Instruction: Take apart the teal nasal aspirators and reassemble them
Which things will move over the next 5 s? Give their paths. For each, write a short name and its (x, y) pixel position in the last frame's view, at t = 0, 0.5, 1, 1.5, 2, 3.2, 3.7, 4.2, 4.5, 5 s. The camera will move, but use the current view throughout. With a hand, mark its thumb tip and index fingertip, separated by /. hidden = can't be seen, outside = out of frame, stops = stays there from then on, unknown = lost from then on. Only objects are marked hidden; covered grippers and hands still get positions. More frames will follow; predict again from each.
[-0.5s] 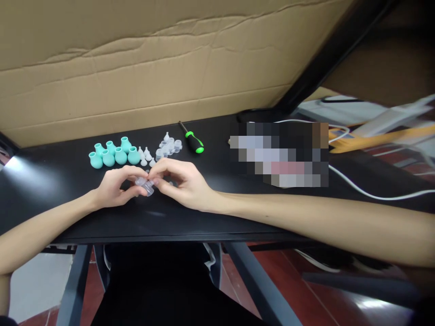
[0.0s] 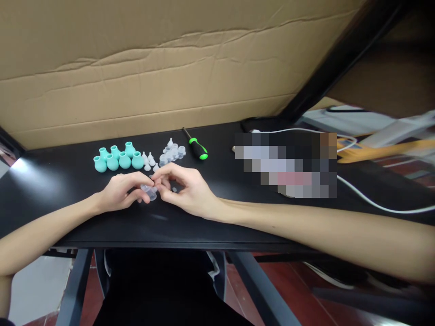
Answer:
clear plastic aspirator chamber: (149, 193) (149, 194) (151, 195) (146, 188) (146, 188) (146, 181) (147, 182) (148, 187) (143, 172) (141, 171)
left hand: (152, 195)/(153, 189) (150, 195)/(153, 192) (149, 196)/(155, 193) (151, 196)/(150, 185) (154, 201)/(148, 184) (151, 189)/(150, 177) (153, 189)/(149, 179) (155, 195)/(150, 188) (147, 181)/(149, 170) (139, 174)/(153, 166)
right hand: (159, 189)/(153, 186) (157, 189)/(153, 189) (153, 189)/(153, 188) (152, 188)/(152, 187) (154, 190)/(152, 192) (153, 187)/(152, 182) (154, 188)/(154, 183) (154, 192)/(154, 188) (158, 181)/(155, 178) (160, 174)/(155, 178)

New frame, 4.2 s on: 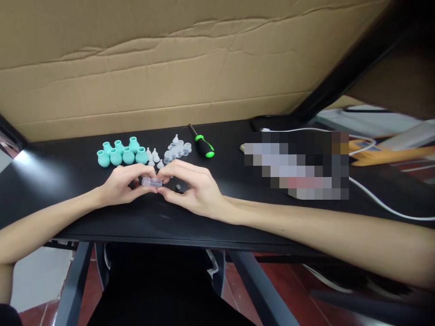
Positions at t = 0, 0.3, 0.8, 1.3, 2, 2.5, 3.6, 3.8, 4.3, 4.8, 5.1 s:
clear plastic aspirator chamber: (152, 182) (147, 167) (145, 165) (146, 164) (148, 165) (143, 179) (132, 175) (134, 177) (134, 178) (136, 182) (137, 182)
white aspirator nozzle tip: (160, 164) (160, 164) (160, 164) (160, 164) (160, 164) (160, 171) (143, 167) (147, 170) (148, 168) (153, 174) (155, 176)
left hand: (159, 190)/(153, 183) (151, 176)/(154, 165) (143, 168)/(158, 161) (145, 168)/(157, 158) (146, 168)/(155, 163) (147, 173)/(155, 164) (155, 171)/(145, 172) (158, 175)/(152, 173) (153, 175)/(161, 167) (161, 182)/(154, 174) (161, 184)/(154, 177)
right hand: (158, 188)/(158, 183) (163, 176)/(159, 174) (164, 170)/(159, 173) (160, 173)/(156, 171) (163, 167)/(155, 167) (169, 166)/(158, 173) (156, 189)/(153, 192) (157, 191)/(154, 193) (177, 184)/(167, 183) (181, 183)/(163, 180) (194, 163)/(184, 166)

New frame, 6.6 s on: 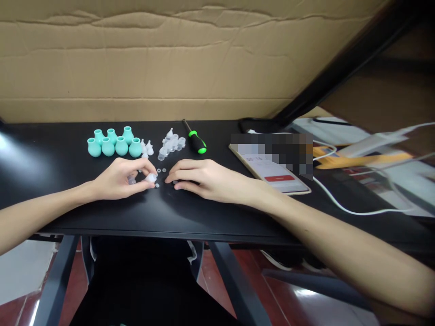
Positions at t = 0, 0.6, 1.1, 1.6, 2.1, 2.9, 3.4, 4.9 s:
white aspirator nozzle tip: (151, 178) (152, 178) (159, 182) (159, 182) (160, 182) (161, 185) (161, 188) (162, 188)
left hand: (154, 183)/(154, 179) (157, 186)/(153, 178) (165, 188)/(157, 187) (165, 187)/(156, 184) (162, 187)/(151, 186) (164, 189)/(150, 188) (167, 193)/(151, 191) (167, 195)/(156, 191)
right hand: (173, 184)/(165, 185) (174, 183)/(167, 182) (170, 182)/(158, 170) (171, 181)/(161, 171) (170, 183)/(159, 176) (170, 186)/(158, 182) (171, 190)/(157, 183) (172, 186)/(161, 179)

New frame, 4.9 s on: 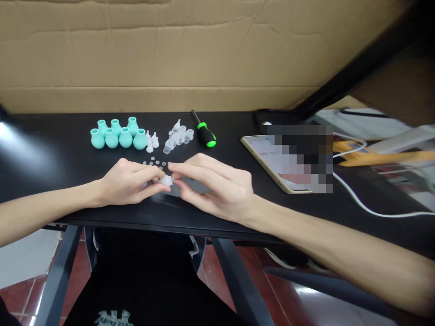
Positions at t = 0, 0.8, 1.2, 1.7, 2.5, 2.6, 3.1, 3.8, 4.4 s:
right hand: (176, 180)/(165, 171) (177, 178)/(163, 169) (176, 178)/(162, 172) (175, 179)/(161, 173) (174, 178)/(163, 175) (174, 179)/(163, 177) (173, 181)/(164, 180) (174, 184)/(167, 188) (174, 184)/(168, 188)

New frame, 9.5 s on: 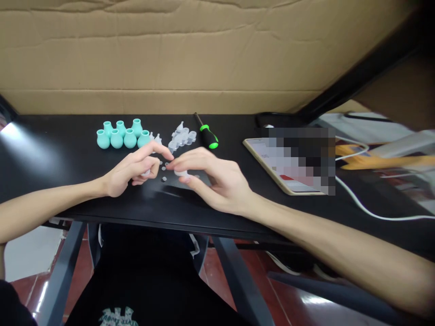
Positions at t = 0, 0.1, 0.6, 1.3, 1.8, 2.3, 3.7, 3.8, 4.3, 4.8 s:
clear plastic aspirator chamber: (146, 173) (147, 173) (153, 176) (151, 165) (150, 148) (157, 162) (168, 173) (167, 173) (159, 162) (167, 172)
white aspirator nozzle tip: (181, 173) (188, 172) (166, 173) (172, 164) (174, 161) (169, 168) (176, 174) (176, 175) (171, 165) (179, 167)
left hand: (159, 166)/(167, 163) (160, 170)/(165, 160) (153, 163)/(167, 155) (168, 176)/(168, 156) (159, 162)/(160, 150) (171, 178)/(153, 161) (166, 187)/(152, 180) (167, 187)/(152, 179) (166, 175)/(168, 160) (170, 184)/(174, 169)
right hand: (180, 178)/(172, 177) (182, 175)/(175, 173) (162, 179)/(159, 177) (166, 172)/(167, 167) (177, 160)/(177, 162) (170, 174)/(174, 168) (175, 173)/(185, 178) (174, 173)/(184, 178) (176, 166)/(175, 166) (182, 157)/(188, 174)

